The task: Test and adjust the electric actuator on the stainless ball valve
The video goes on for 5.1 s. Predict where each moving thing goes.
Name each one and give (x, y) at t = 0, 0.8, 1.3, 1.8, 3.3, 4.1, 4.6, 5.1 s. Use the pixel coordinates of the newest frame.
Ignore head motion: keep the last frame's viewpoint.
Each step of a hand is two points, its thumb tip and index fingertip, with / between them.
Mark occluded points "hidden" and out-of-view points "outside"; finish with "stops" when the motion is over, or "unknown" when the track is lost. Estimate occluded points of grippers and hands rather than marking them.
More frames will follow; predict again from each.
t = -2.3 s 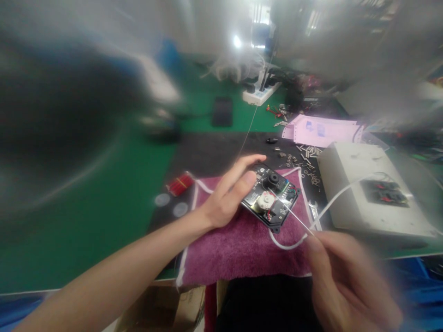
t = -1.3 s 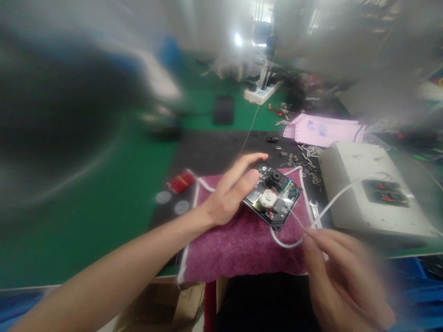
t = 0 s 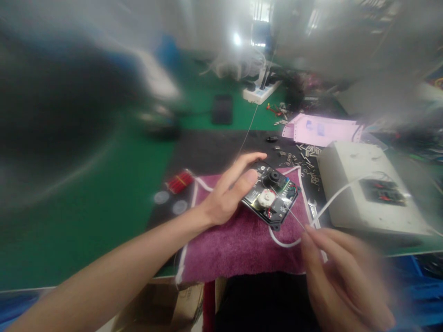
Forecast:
right hand: (310, 235)/(308, 234) (300, 232)/(309, 229) (306, 239)/(299, 227) (419, 156)/(419, 157) (380, 162)/(378, 160) unknown

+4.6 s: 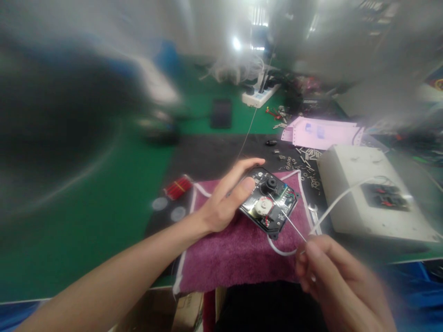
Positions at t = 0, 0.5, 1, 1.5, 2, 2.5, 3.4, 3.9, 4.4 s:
right hand: (306, 244)/(300, 275) (305, 241)/(301, 274) (311, 237)/(305, 271) (309, 255)/(315, 250) (311, 248)/(311, 259) (311, 246)/(306, 243) (312, 244)/(314, 236) unknown

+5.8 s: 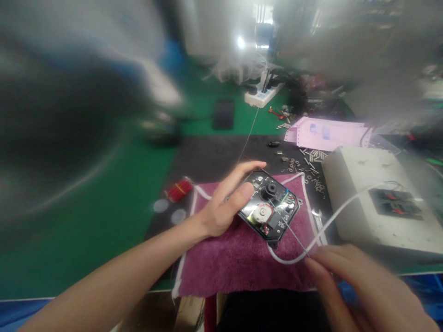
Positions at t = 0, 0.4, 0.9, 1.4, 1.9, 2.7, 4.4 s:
thin metal hex key: hidden (291, 227) (291, 226) (289, 227) (290, 230) (286, 229) (388, 241)
left hand: (251, 188)/(264, 166) (254, 190)/(265, 168) (254, 189)/(266, 167) (253, 189)/(265, 168) (254, 189)/(266, 168) (255, 189)/(266, 168) (243, 177)/(262, 167)

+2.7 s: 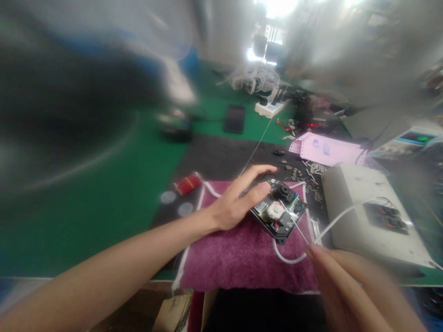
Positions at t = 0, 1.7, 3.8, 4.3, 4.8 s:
black electric actuator with steel ball valve and white cable: (279, 208) (273, 206) (264, 172) (270, 176) (271, 178)
thin metal hex key: (296, 225) (372, 237) (287, 190) stops
left hand: (270, 188)/(278, 172) (257, 177)/(272, 171) (262, 175)/(251, 154) (265, 166)/(262, 159) (258, 162)/(271, 167)
right hand: (340, 278)/(314, 255) (352, 259)/(362, 256) (378, 181)/(375, 182) (376, 179)/(375, 181) (377, 183)/(379, 184)

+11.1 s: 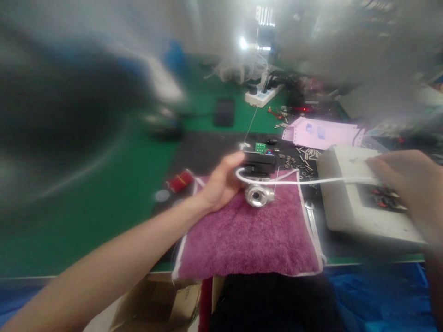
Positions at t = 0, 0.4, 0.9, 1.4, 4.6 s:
black electric actuator with steel ball valve and white cable: (259, 168) (259, 168) (258, 168) (259, 168) (270, 189)
left hand: (240, 152)/(260, 155) (240, 152)/(260, 154) (241, 152)/(261, 155) (240, 151)/(260, 155) (267, 192)/(255, 158)

